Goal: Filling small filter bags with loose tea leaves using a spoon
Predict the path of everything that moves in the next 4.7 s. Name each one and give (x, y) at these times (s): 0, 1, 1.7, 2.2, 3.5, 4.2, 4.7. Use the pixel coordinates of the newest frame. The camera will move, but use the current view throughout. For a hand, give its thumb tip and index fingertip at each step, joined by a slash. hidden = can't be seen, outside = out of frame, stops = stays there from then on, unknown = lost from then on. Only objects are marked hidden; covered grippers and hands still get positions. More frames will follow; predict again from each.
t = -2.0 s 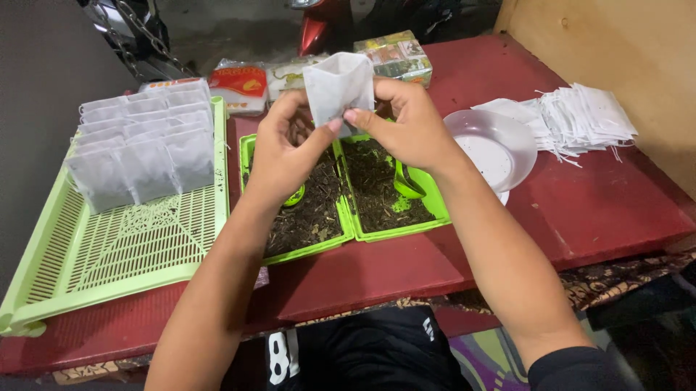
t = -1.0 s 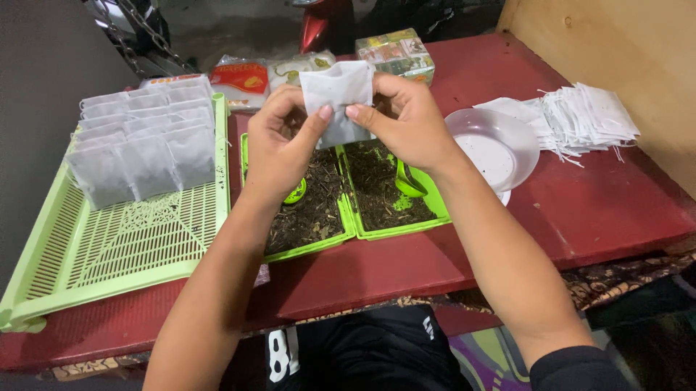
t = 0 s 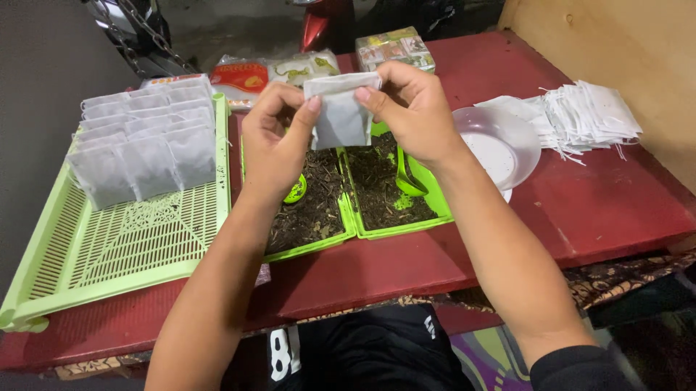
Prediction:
white filter bag filled with tea: (341, 111) (329, 126) (334, 131) (330, 140) (319, 132) (317, 130) (325, 134)
left hand: (317, 99)/(308, 116) (319, 99)/(314, 104) (342, 124)/(315, 85) (345, 125)/(337, 117) (323, 106)/(320, 107) (318, 100)/(314, 103) (329, 110)/(325, 109)
right hand: (357, 91)/(369, 101) (353, 96)/(357, 101) (344, 107)/(346, 105) (343, 102)/(339, 105) (365, 82)/(367, 92) (378, 72)/(379, 86) (338, 127)/(345, 106)

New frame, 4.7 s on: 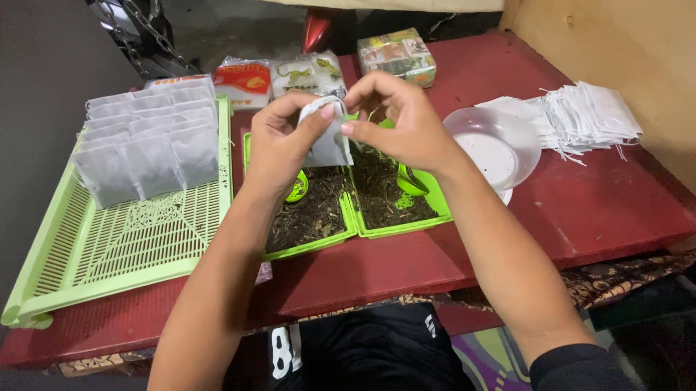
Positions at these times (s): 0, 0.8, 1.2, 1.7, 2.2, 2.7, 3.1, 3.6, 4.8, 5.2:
white filter bag filled with tea: (328, 134) (347, 119) (337, 128) (338, 113) (350, 118) (331, 136) (323, 133) (345, 155) (324, 140) (326, 141)
left hand: (332, 110)/(329, 109) (321, 102)/(314, 105) (318, 101)/(314, 106) (304, 93)/(302, 98) (330, 110)/(321, 93) (353, 130)/(341, 122) (338, 118)/(328, 120) (347, 123)/(342, 112) (329, 106)/(322, 112) (330, 107)/(324, 112)
right hand: (341, 127)/(348, 107) (359, 98)/(370, 99) (353, 105)/(362, 104) (361, 93)/(370, 94) (357, 97)/(366, 97) (345, 114)/(345, 109) (354, 103)/(357, 105) (348, 110)/(351, 112) (381, 75)/(389, 80) (391, 67)/(385, 73)

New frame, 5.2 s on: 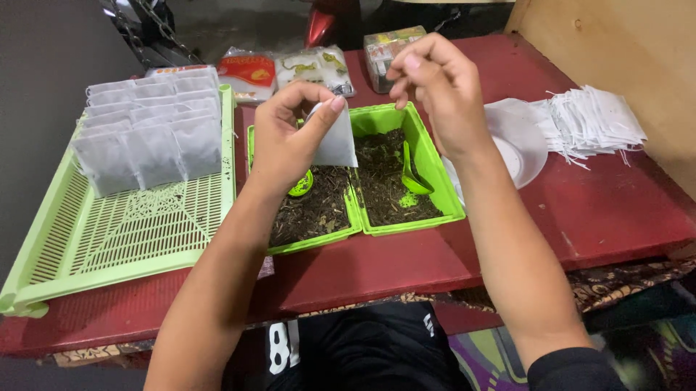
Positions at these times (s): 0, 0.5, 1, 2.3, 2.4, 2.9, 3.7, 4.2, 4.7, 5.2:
white filter bag filled with tea: (335, 136) (344, 141) (349, 145) (354, 142) (350, 142) (355, 134) (348, 112) (343, 106) (341, 105) (340, 112)
left hand: (342, 101)/(335, 105) (352, 108)/(348, 111) (352, 108)/(351, 102) (378, 153)/(366, 124) (377, 149)/(370, 123) (365, 126)/(359, 135) (326, 93)/(340, 108) (310, 87)/(320, 99) (307, 84)/(310, 99) (309, 84)/(313, 96)
right hand: (405, 61)/(398, 68) (354, 121)/(352, 117) (353, 124)/(349, 113) (356, 126)/(356, 113) (356, 125)/(355, 114) (361, 110)/(358, 92) (362, 102)/(379, 79) (362, 99)/(378, 74) (364, 97)/(371, 69) (367, 93)/(379, 99)

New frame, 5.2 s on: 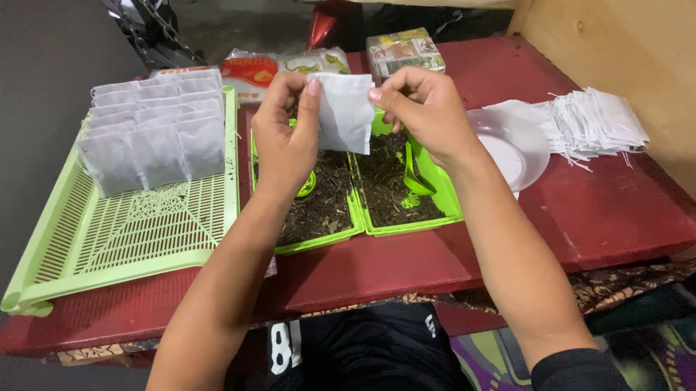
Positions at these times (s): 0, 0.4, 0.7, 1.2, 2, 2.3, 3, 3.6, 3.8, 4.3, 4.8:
white filter bag filled with tea: (344, 113) (352, 107) (352, 103) (354, 103) (358, 128) (335, 131) (203, 136) (188, 156) (191, 163) (196, 154) (199, 154)
left hand: (313, 85)/(317, 96) (320, 87)/(323, 98) (316, 81)/(324, 86) (323, 87)/(324, 95) (337, 115)/(331, 121) (309, 119)/(306, 120) (166, 121)/(163, 128) (159, 151)/(160, 151) (162, 151)/(163, 151) (162, 147)/(162, 147) (160, 146)/(163, 146)
right hand: (370, 94)/(382, 100) (375, 89)/(382, 93) (382, 82)/(381, 86) (381, 81)/(384, 85) (382, 104)/(389, 105) (353, 107)/(366, 106) (231, 114)/(236, 109) (204, 141)/(212, 147) (204, 138)/(214, 147) (214, 129)/(222, 135) (218, 130)/(227, 131)

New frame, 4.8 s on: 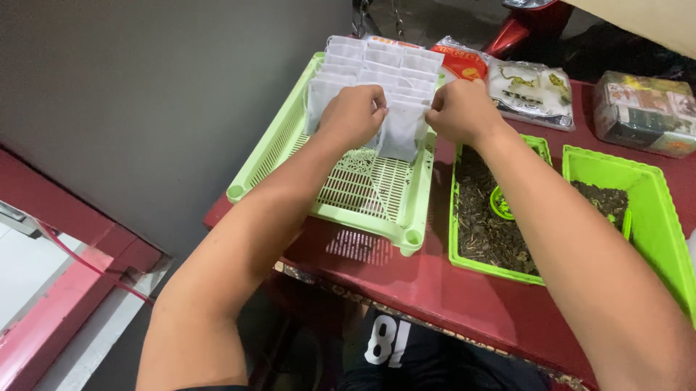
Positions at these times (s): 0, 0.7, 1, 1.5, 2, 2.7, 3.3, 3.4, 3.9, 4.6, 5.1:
white filter bag filled with tea: (401, 130) (400, 135) (385, 137) (400, 136) (402, 136) stops
left hand: (382, 111)/(382, 112) (385, 120)/(380, 124) (382, 119)/(381, 125) (393, 112)/(386, 104) (503, 125)/(501, 120) (584, 176)/(588, 170) outside outside outside outside outside
right hand: (428, 114)/(432, 118) (425, 124)/(428, 104) (391, 164)/(391, 149) (417, 133)/(419, 128) (556, 139)/(559, 131) (662, 182)/(667, 177) outside outside outside outside outside

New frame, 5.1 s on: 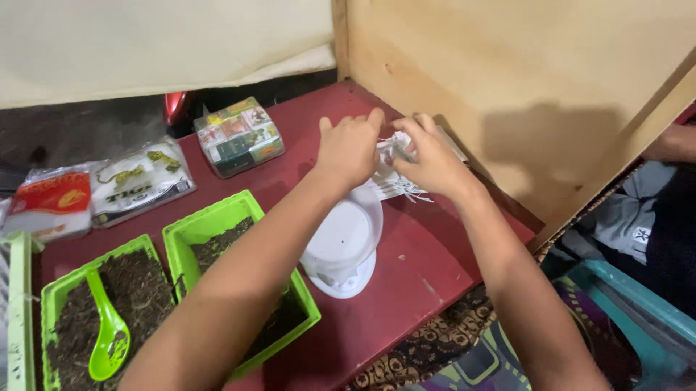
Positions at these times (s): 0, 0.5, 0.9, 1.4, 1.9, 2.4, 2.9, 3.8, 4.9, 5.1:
empty white drawstring filter bag: (385, 152) (309, 173) (178, 227) (85, 274) (112, 256) (123, 279) (118, 284) (100, 289) (113, 284) (117, 286)
left hand: (371, 150)/(376, 123) (280, 177)/(293, 138) (162, 246)/(151, 218) (64, 291)/(51, 288) (91, 281)/(84, 248) (137, 303)/(94, 235) (156, 303)/(119, 248) (149, 301)/(95, 245) (143, 300)/(107, 249) (146, 302)/(106, 253)
right hand: (398, 164)/(394, 128) (322, 168)/(323, 164) (181, 223)/(184, 217) (120, 295)/(123, 277) (139, 255)/(151, 249) (130, 291)/(146, 277) (108, 295)/(129, 285) (113, 298)/(102, 312) (128, 268)/(124, 292) (124, 280)/(119, 289)

